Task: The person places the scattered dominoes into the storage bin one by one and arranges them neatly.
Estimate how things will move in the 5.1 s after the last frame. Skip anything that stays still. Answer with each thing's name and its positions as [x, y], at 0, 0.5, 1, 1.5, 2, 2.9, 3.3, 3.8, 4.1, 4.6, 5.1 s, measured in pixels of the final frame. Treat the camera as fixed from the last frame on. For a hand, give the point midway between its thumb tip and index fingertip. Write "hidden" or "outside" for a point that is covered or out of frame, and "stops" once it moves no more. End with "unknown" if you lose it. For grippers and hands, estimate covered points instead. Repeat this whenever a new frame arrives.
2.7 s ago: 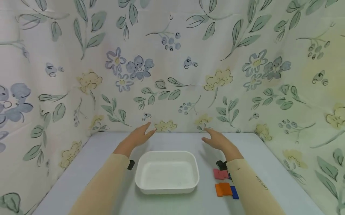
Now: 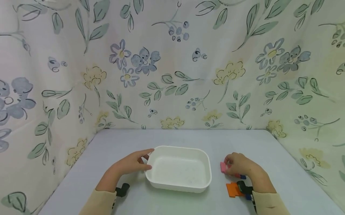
pink domino: [223, 167] [219, 159] [208, 160] [191, 159] [177, 159] [161, 161] [158, 163] stops
right hand: [226, 170] [222, 163] [211, 164] [193, 163] [179, 163] [163, 163] [160, 163] [159, 166] [159, 166] [161, 168] [170, 166]

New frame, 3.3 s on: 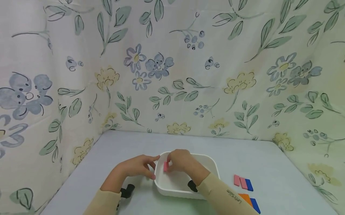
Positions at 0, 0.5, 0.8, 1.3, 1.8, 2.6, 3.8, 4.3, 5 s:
right hand: [167, 168] [166, 171] [166, 171] [168, 173] [178, 171] [193, 173] [218, 169] [232, 172] [240, 183]

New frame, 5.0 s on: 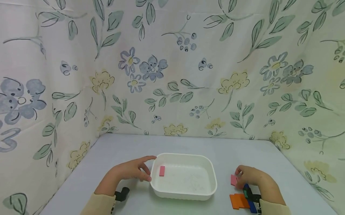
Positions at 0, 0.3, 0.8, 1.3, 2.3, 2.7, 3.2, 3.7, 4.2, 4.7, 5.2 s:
pink domino: [233, 180] [233, 179] [230, 175] [226, 167] [209, 166] [195, 167] [184, 168] [173, 172] [169, 172] stops
right hand: [236, 182] [236, 183] [233, 178] [228, 170] [211, 169] [198, 170] [186, 172] [175, 175] [171, 174] [170, 174] [172, 177]

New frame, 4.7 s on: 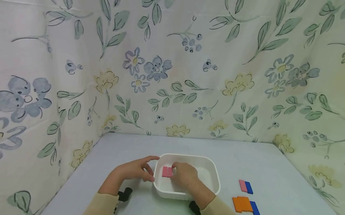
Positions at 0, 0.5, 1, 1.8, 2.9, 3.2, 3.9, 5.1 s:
pink domino: [243, 186] [243, 186] [243, 186] [243, 186] [243, 186] [243, 186] [244, 185] [232, 170]
right hand: [172, 175] [174, 178] [176, 177] [191, 174] [236, 179] [243, 184] [245, 187] [234, 174]

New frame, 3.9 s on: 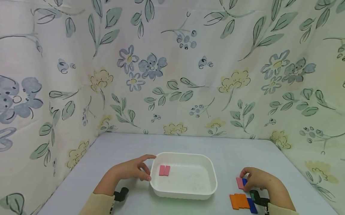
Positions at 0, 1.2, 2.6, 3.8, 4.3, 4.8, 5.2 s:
pink domino: [240, 183] [228, 168] [203, 172] [177, 167] [173, 173] stops
right hand: [241, 185] [231, 172] [206, 175] [179, 170] [176, 176] stops

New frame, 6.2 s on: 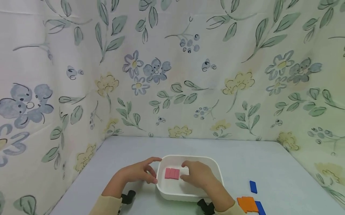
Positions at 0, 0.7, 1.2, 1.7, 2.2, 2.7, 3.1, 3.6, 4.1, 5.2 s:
blue domino: [253, 187] [253, 187] [253, 187] [253, 187] [251, 187] [247, 186] [230, 179] [212, 177] [197, 178] [181, 173]
right hand: [182, 174] [203, 173] [226, 174] [250, 184] [254, 189] [249, 188] [234, 183] [215, 180] [200, 180] [184, 175]

